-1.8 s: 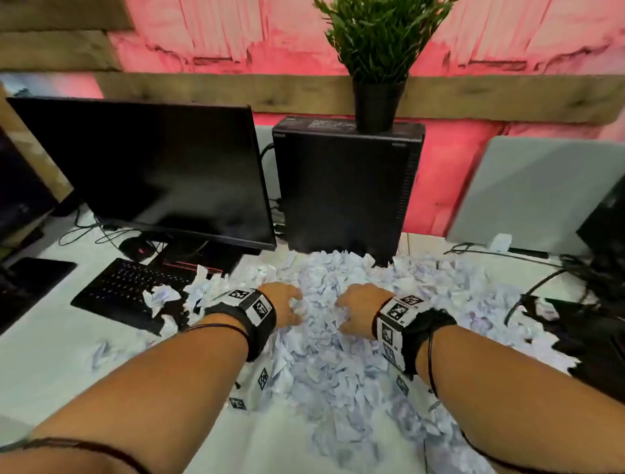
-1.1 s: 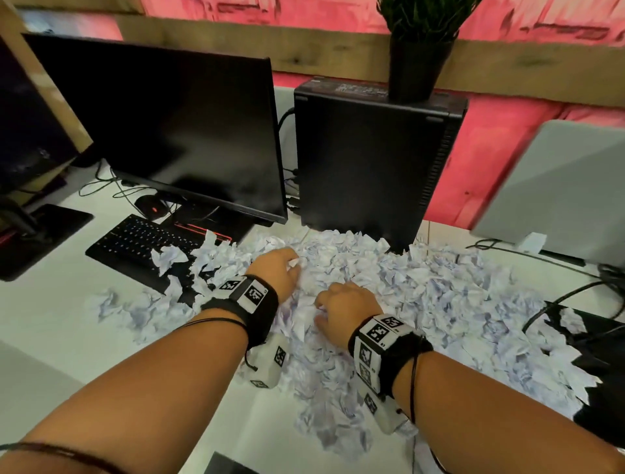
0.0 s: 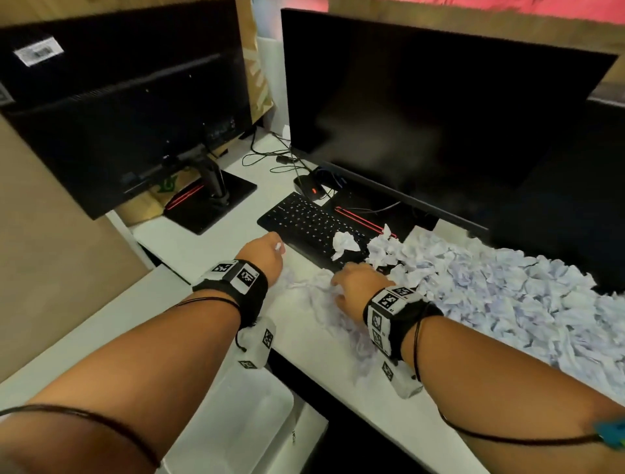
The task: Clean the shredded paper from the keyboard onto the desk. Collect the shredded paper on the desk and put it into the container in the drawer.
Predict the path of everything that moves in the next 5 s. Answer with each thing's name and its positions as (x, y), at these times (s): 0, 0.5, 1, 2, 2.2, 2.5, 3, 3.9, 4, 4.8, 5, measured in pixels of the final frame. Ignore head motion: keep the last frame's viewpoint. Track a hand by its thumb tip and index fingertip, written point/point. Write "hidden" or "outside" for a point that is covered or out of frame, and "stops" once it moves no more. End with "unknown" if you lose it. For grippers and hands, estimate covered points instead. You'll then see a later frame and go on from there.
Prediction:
handful of white paper scraps: (280, 247) (284, 263) (277, 266) (302, 293) (304, 287) (297, 296) (245, 304) (234, 428) (234, 428) hidden hidden
handful of white paper scraps: (344, 243) (341, 237) (342, 235) (344, 260) (346, 261) (343, 266) (289, 294) (239, 416) (239, 416) hidden hidden
handful of white paper scraps: hidden hidden hidden hidden hidden hidden hidden hidden hidden (374, 251) (352, 258)
left hand: (272, 249)/(280, 251) (300, 276)/(280, 255) (282, 269)/(274, 265) (315, 302)/(299, 282) (309, 292)/(304, 280) (295, 298)/(304, 293) (262, 307)/(253, 312) (214, 412)/(214, 370) (222, 390)/(223, 350) (292, 320)/(305, 291) (303, 317)/(310, 298)
right hand: (339, 291)/(334, 281) (334, 253)/(327, 234) (347, 236)/(336, 227) (337, 267)/(336, 265) (343, 266)/(339, 266) (348, 267)/(334, 269) (295, 286)/(282, 295) (247, 363)/(238, 363) (270, 342)/(260, 345) (314, 298)/(321, 298) (334, 252)/(343, 257)

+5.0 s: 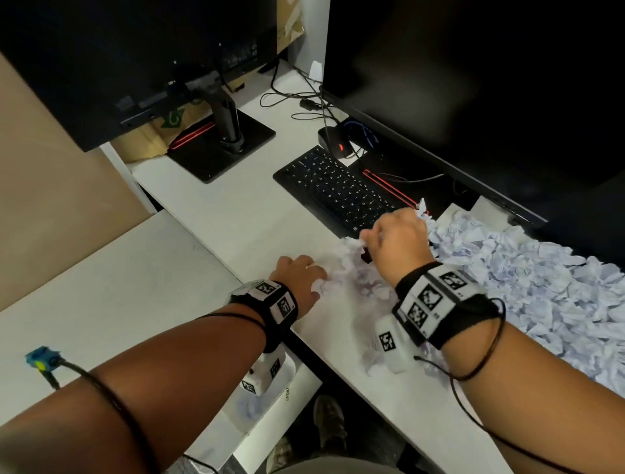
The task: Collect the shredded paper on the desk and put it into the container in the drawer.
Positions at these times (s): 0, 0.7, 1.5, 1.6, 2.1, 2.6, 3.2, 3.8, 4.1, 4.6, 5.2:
handful of white paper scraps: (348, 248) (342, 264) (343, 241) (346, 239) (346, 251) (368, 255) (353, 268) (231, 318) (206, 371) (216, 413) hidden
handful of white paper scraps: (383, 235) (413, 219) (392, 254) (382, 263) (417, 210) (406, 230) (407, 217) (261, 322) (228, 374) (212, 375) (242, 394)
left hand: (317, 291)/(326, 271) (346, 283)/(336, 267) (342, 235)/(334, 222) (356, 241)/(344, 218) (355, 262)/(344, 253) (361, 262)/(383, 260) (359, 269)/(358, 265) (225, 329)/(227, 320) (209, 393)/(210, 363) (207, 382)/(214, 354) (257, 338)/(278, 327)
right hand: (365, 226)/(374, 232) (396, 220)/(405, 217) (361, 266)/(378, 249) (357, 286)/(378, 264) (408, 208)/(411, 213) (407, 250)/(394, 222) (401, 223)/(403, 221) (259, 322)/(252, 326) (234, 377)/(230, 372) (220, 377)/(212, 347) (282, 334)/(280, 322)

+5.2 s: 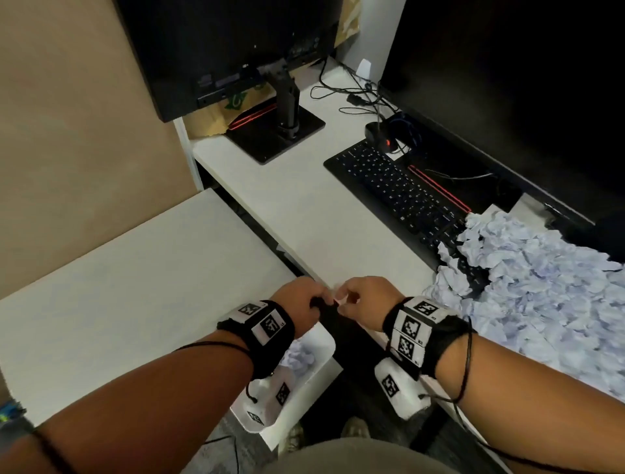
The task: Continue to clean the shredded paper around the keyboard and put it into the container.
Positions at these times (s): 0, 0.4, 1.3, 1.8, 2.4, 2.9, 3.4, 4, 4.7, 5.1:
handful of white paper scraps: hidden hidden (455, 318) (443, 324) (424, 290) (440, 291) (431, 292) (438, 301) (399, 298) (331, 292)
handful of white paper scraps: hidden (446, 268) (446, 268) (446, 268) (446, 268) (445, 271) (453, 268) (468, 272) (432, 278) (422, 247)
left hand: (314, 307)/(331, 300) (407, 352)/(403, 322) (418, 301)/(419, 304) (441, 334)/(450, 311) (420, 291)/(434, 286) (447, 302)/(438, 279) (434, 300)/(426, 290) (454, 315)/(438, 308) (406, 307)/(391, 305) (335, 299)/(325, 305)
right hand: (338, 305)/(334, 295) (441, 312)/(428, 296) (499, 292)/(475, 277) (462, 358)/(447, 337) (493, 312)/(508, 322) (457, 293)/(464, 282) (460, 285)/(467, 270) (484, 281)/(474, 254) (459, 298)/(436, 290) (435, 272)/(424, 272)

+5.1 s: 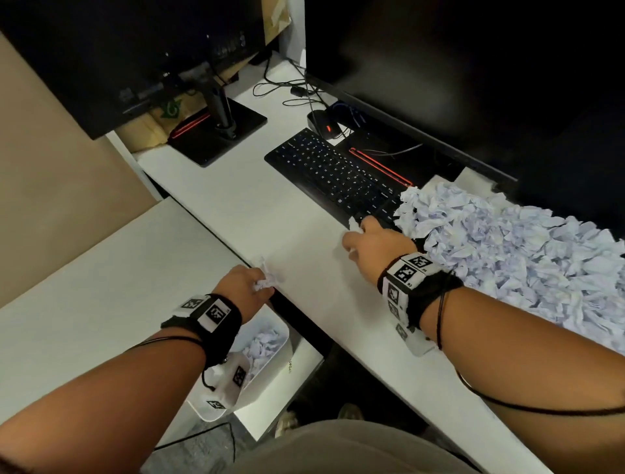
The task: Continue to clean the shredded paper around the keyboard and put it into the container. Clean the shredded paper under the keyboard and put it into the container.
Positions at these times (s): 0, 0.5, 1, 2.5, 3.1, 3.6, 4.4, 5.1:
handful of white paper scraps: (265, 280) (222, 338) (221, 371) hidden hidden hidden hidden hidden
handful of white paper scraps: (354, 227) (246, 299) (213, 333) hidden hidden hidden hidden hidden
handful of white paper scraps: hidden hidden hidden hidden (412, 220) (412, 220) (418, 209) (388, 214)
handful of white paper scraps: hidden hidden hidden hidden hidden (460, 252) (452, 232) (432, 219)
left hand: (272, 287)/(260, 293) (228, 344)/(223, 330) (212, 359)/(209, 341) (342, 281)/(349, 258) (386, 307)/(397, 279) (396, 248)/(399, 238) (424, 210)/(401, 214) (383, 213)/(377, 204)
right hand: (359, 249)/(350, 250) (242, 315)/(239, 315) (201, 349)/(209, 322) (397, 273)/(398, 264) (414, 310)/(400, 297) (461, 257)/(474, 265) (440, 233)/(454, 223) (440, 220)/(445, 221)

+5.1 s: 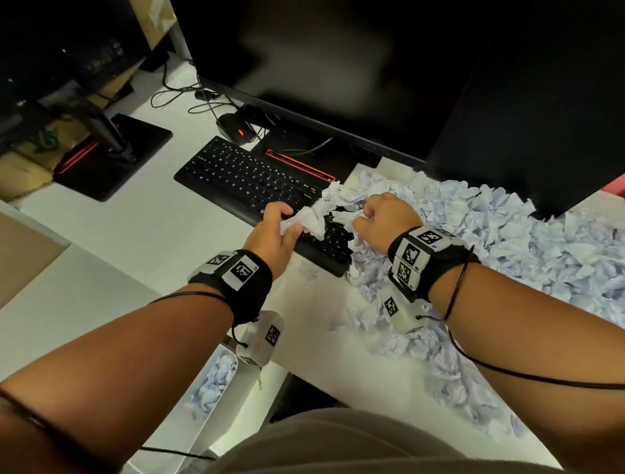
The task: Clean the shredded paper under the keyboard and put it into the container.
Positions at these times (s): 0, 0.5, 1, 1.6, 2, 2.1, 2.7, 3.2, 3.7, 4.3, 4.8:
handful of white paper scraps: (306, 221) (304, 251) (308, 273) (291, 283) (276, 291) (269, 292) (167, 327) (144, 381) (156, 421) hidden hidden
handful of white paper scraps: (352, 217) (356, 234) (362, 249) (340, 313) (325, 314) (314, 298) (207, 289) (160, 352) (168, 395) hidden hidden
left hand: (298, 222)/(293, 213) (316, 242)/(296, 243) (308, 279)/(322, 258) (294, 284)/(298, 281) (285, 298)/(288, 293) (280, 299)/(282, 294) (189, 335)/(179, 329) (154, 374)/(141, 372) (130, 390)/(144, 371) (158, 343)/(172, 332) (272, 232)/(282, 222)
right hand: (357, 217)/(364, 217) (374, 232)/(373, 226) (356, 251)/(382, 260) (343, 314)/(328, 302) (339, 308)/(331, 305) (326, 297)/(316, 296) (198, 295)/(195, 300) (146, 370)/(164, 357) (165, 361)/(161, 342) (204, 296)/(195, 295) (357, 198)/(361, 199)

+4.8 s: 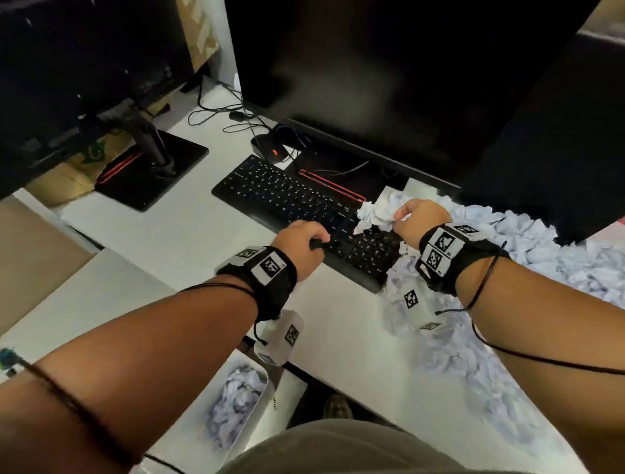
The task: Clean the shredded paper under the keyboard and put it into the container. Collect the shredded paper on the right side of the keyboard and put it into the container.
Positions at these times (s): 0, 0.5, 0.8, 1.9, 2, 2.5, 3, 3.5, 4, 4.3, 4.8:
handful of white paper scraps: (370, 216) (372, 217) (373, 226) (372, 231) (373, 235) (368, 248) (368, 251) (386, 290) (368, 284) (365, 276) (332, 288)
handful of white paper scraps: (393, 203) (393, 203) (394, 213) (385, 233) (386, 235) (414, 227) (432, 237) (423, 283) (400, 297) (393, 268) (404, 282)
left hand: (319, 246)/(328, 237) (366, 230)/(374, 210) (370, 235)/(373, 213) (381, 232)/(376, 230) (379, 230)/(372, 234) (376, 244)/(374, 226) (385, 251)/(383, 260) (395, 299)/(398, 282) (379, 298)/(374, 287) (377, 288)/(378, 261) (341, 293)/(350, 294)
right hand: (399, 218)/(400, 218) (387, 226)/(382, 206) (392, 220)/(393, 219) (393, 241)/(391, 237) (397, 243)/(392, 239) (421, 223)/(411, 221) (436, 243)/(415, 235) (416, 288)/(419, 289) (408, 303)/(405, 297) (406, 278)/(406, 268) (416, 279)/(402, 290)

